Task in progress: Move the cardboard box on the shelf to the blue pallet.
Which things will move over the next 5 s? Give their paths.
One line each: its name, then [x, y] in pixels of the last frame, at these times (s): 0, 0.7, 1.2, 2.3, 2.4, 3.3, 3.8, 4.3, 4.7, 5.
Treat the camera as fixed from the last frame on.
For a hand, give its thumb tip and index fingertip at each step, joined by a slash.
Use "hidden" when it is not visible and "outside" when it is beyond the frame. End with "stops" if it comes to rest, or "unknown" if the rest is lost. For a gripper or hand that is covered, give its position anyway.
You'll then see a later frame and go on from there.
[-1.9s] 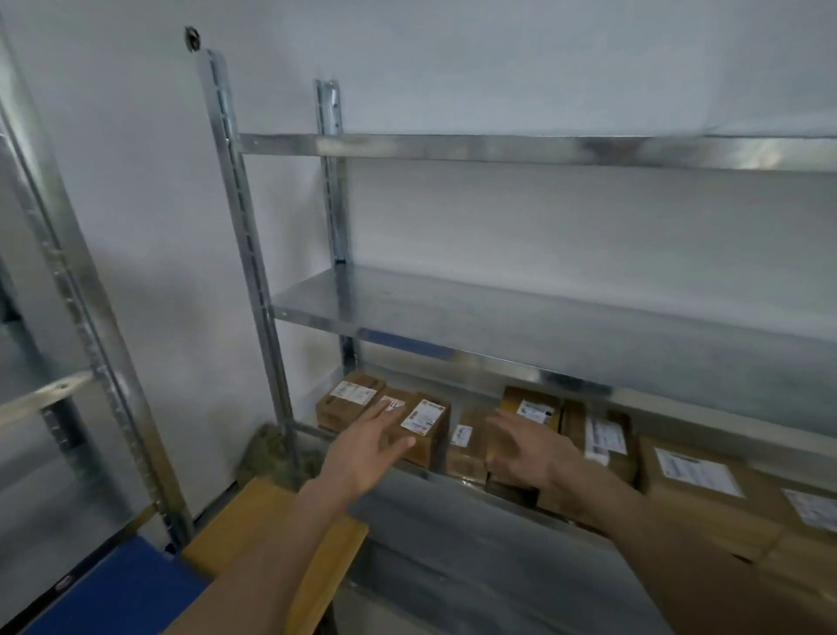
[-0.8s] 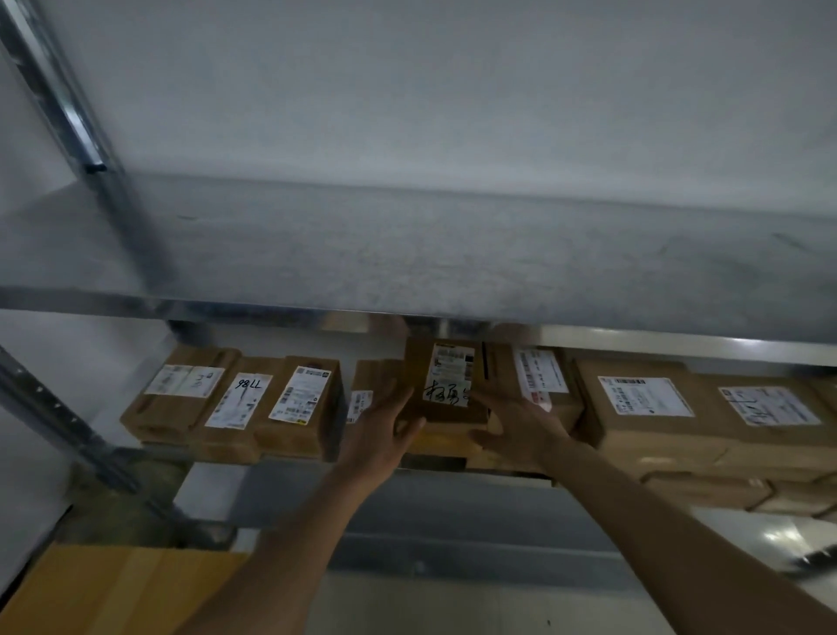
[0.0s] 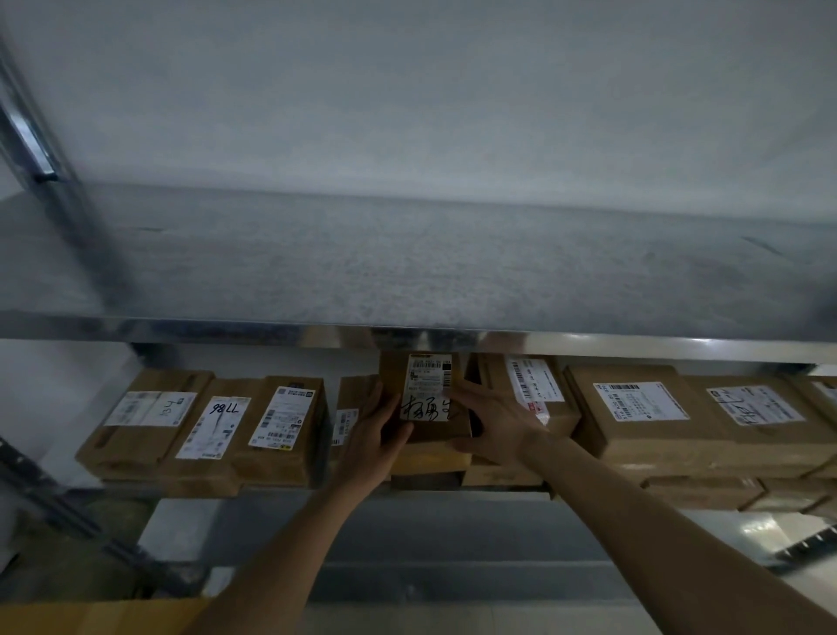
small cardboard box with yellow tape: [425, 408] [408, 408] [355, 467] hidden hidden hidden hidden hidden hidden hidden
left hand: [416, 420]/[399, 390] [411, 437]/[392, 388] [361, 502]/[344, 457] unknown
right hand: [452, 442]/[443, 386] [428, 443]/[418, 390] [380, 502]/[363, 434] unknown

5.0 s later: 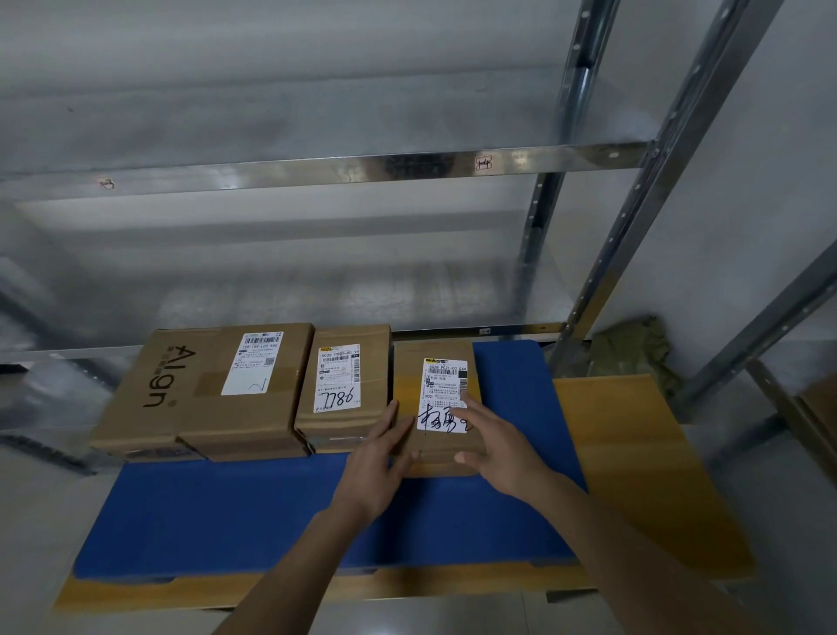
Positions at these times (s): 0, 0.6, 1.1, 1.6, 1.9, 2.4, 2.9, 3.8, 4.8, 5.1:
small cardboard box with yellow tape: [435, 406] [433, 390] [432, 384] stops
left hand: [417, 450]/[411, 410] [411, 432]/[406, 397] [410, 425]/[406, 390] [414, 424]/[409, 389] [415, 415]/[410, 381] [509, 438]/[505, 359] unknown
right hand: [458, 459]/[452, 408] [456, 438]/[449, 390] [456, 430]/[447, 383] [462, 431]/[459, 375] [537, 429]/[540, 383] [703, 526]/[728, 419] unknown

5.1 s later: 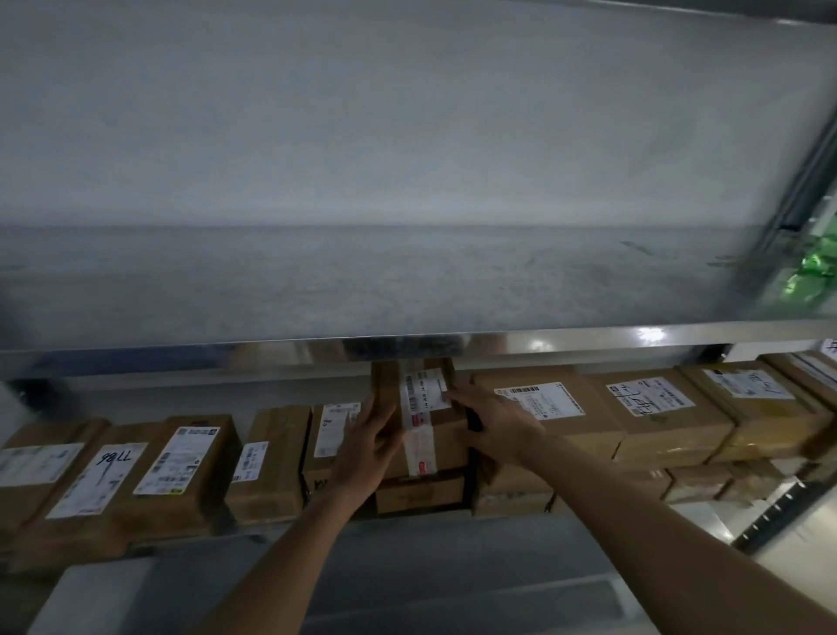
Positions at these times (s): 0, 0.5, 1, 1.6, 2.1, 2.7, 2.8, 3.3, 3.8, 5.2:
cardboard box with white and red tape: [421, 419] [408, 421] [416, 439] outside hidden hidden hidden hidden hidden hidden
left hand: [408, 430]/[407, 398] [406, 434]/[396, 398] [414, 457]/[401, 425] outside unknown
right hand: [455, 431]/[443, 393] [425, 441]/[418, 403] [438, 456]/[424, 424] outside unknown

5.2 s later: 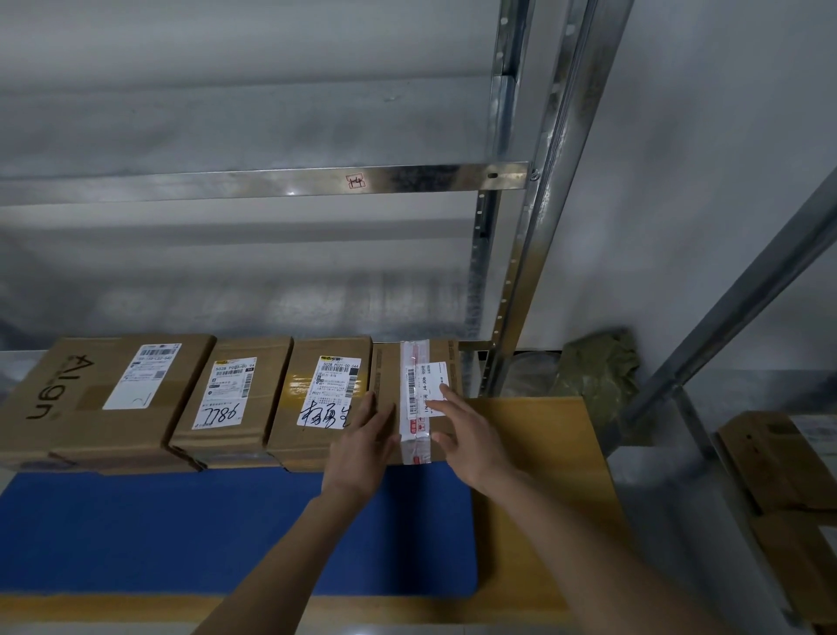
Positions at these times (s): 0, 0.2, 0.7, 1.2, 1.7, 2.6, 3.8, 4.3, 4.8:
left hand: [395, 435]/[387, 400] [396, 438]/[386, 403] [387, 421]/[379, 374] [423, 587]/[443, 454] unknown
right hand: [436, 435]/[429, 400] [437, 436]/[430, 397] [473, 446]/[468, 389] outside/[607, 550] unknown

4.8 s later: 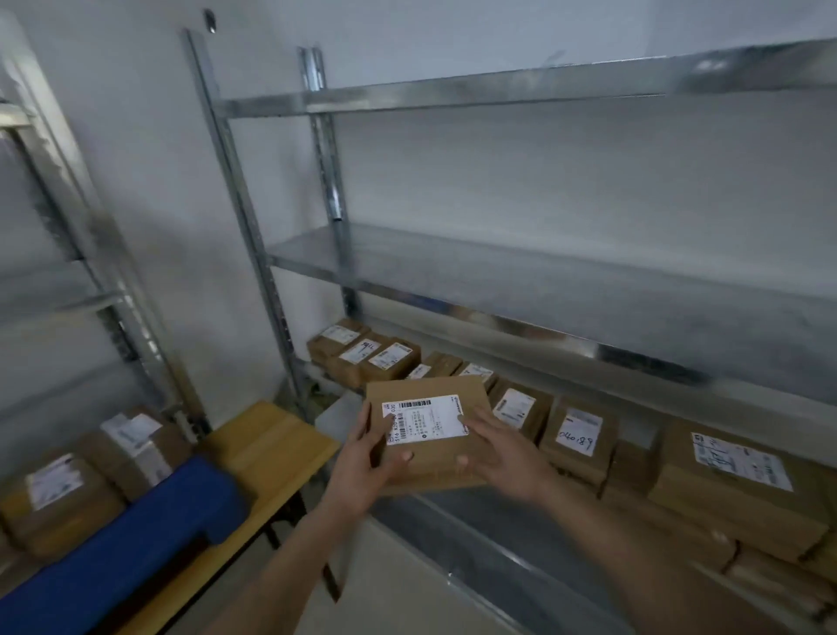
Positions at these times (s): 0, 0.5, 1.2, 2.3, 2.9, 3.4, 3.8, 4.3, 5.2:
wide cardboard box with printed label: [428, 433] outside outside outside outside outside outside outside outside
left hand: [403, 451]/[387, 412] outside unknown
right hand: [452, 458]/[455, 410] outside outside outside outside outside outside outside outside

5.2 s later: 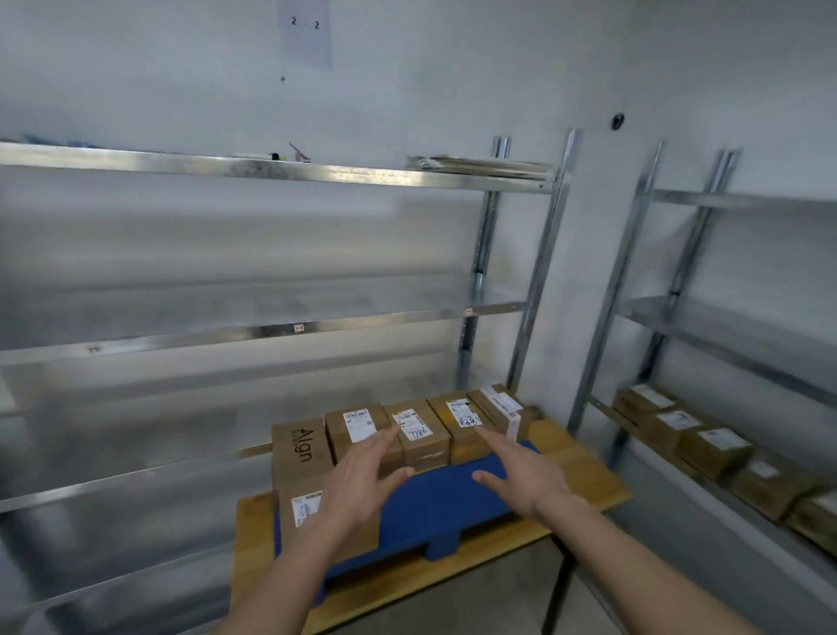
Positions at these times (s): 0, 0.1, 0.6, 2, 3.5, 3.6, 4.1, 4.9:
left hand: [417, 466]/[403, 418] [450, 463]/[434, 414] [836, 504]/[793, 439] outside outside outside outside outside
right hand: [477, 468]/[480, 419] [512, 470]/[515, 421] outside outside outside outside outside outside

